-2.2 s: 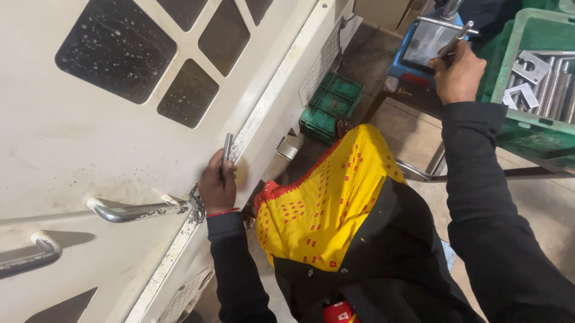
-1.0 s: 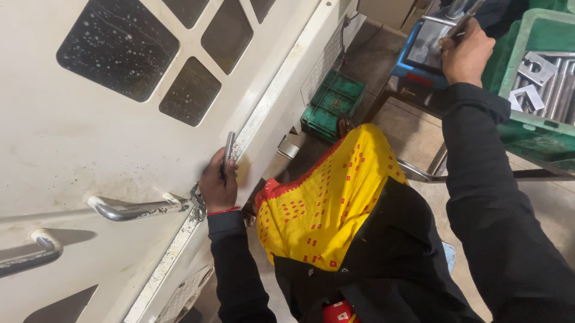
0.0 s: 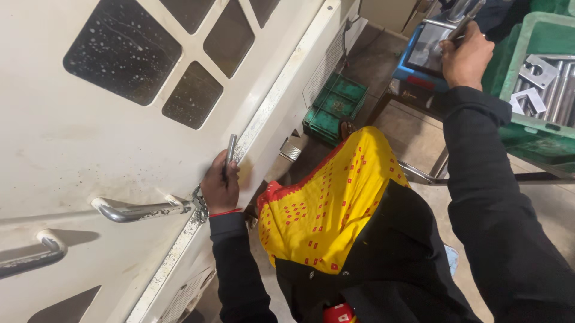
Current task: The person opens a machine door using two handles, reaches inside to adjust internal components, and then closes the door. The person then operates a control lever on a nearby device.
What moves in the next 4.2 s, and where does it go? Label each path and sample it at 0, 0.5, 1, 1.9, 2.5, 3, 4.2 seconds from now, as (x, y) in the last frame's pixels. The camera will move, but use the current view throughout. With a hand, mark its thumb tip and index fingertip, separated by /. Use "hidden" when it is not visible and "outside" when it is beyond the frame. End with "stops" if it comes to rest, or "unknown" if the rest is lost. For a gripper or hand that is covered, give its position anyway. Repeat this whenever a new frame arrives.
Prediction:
steel rod: (466, 20) (465, 20) (428, 66) (547, 70) (510, 44) (461, 37) (465, 33)
right hand: (446, 45)/(459, 33) (446, 45)/(459, 29) (414, 75)/(421, 71) (547, 76)/(551, 71) (489, 64)/(497, 58) (446, 60)/(453, 52) (451, 55)/(458, 48)

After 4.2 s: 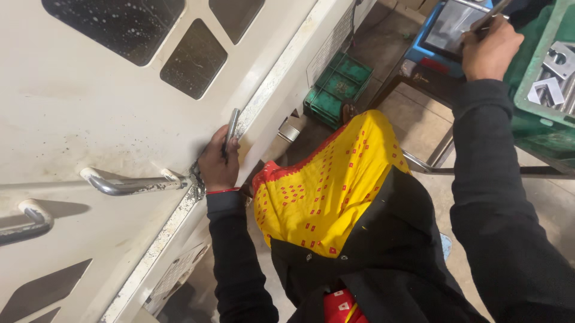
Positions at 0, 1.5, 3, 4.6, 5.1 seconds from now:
steel rod: (490, 16) (484, 13) (479, 13) (402, 86) (498, 19)
steel rod: (232, 129) (232, 130) (233, 129) hidden (225, 141)
left hand: (234, 138)/(227, 125) (233, 138)/(228, 126) (234, 138)/(228, 126) (242, 148)/(257, 153) (235, 136)/(235, 132)
right hand: (472, 40)/(480, 32) (471, 28)/(482, 18) (468, 23)/(478, 14) (383, 109)/(381, 106) (474, 41)/(478, 38)

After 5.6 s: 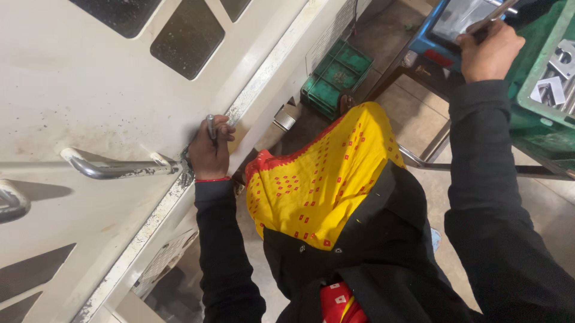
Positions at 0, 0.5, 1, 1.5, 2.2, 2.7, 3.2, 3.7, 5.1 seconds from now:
steel rod: (491, 18) (491, 10) (493, 9) (491, 8) (495, 5) (493, 8) (488, 4) (488, 3) (354, 145)
steel rod: (212, 128) (212, 128) (212, 128) (212, 128) (213, 128) (214, 126) (214, 126) (214, 126) (347, 147)
left hand: (223, 123)/(224, 119) (224, 123)/(225, 117) (223, 122)/(224, 118) (224, 122)/(224, 118) (223, 122)/(223, 117) (224, 121)/(225, 116) (225, 119)/(225, 116) (225, 120)/(225, 115) (331, 158)/(347, 149)
right hand: (465, 43)/(474, 38) (477, 25)/(489, 18) (477, 19)/(489, 13) (477, 21)/(484, 15) (472, 25)/(483, 21) (468, 32)/(476, 26) (475, 20)/(484, 14) (474, 17)/(484, 11) (361, 168)/(358, 167)

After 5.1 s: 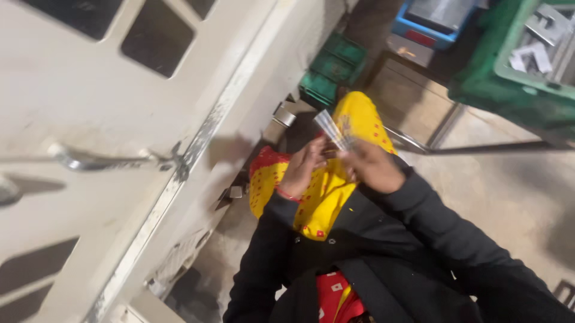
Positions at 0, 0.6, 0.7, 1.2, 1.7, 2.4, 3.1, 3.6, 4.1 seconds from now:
steel rod: (336, 131) (544, 77) outside outside (506, 84) (289, 169) (293, 167) (303, 171) (267, 167)
steel rod: (329, 133) (536, 73) outside (572, 10) (445, 81) (270, 178) (270, 182) (263, 168) (265, 183)
steel rod: hidden hidden hidden hidden hidden (266, 176) (272, 175) (288, 178) (264, 196)
left hand: (312, 143)/(329, 135) (322, 151)/(333, 148) (319, 152)/(329, 149) (308, 157)/(318, 153) (296, 157)/(311, 153) (255, 170)/(271, 166) (254, 171)/(269, 167) (251, 167)/(266, 163) (262, 173)/(270, 175)
right hand: (342, 153)/(341, 153) (510, 101)/(510, 95) (564, 72)/(568, 66) (538, 44)/(553, 34) (407, 121)/(403, 105) (278, 178)/(276, 168) (283, 178)/(287, 177) (285, 185)/(299, 176) (277, 182)/(275, 170)

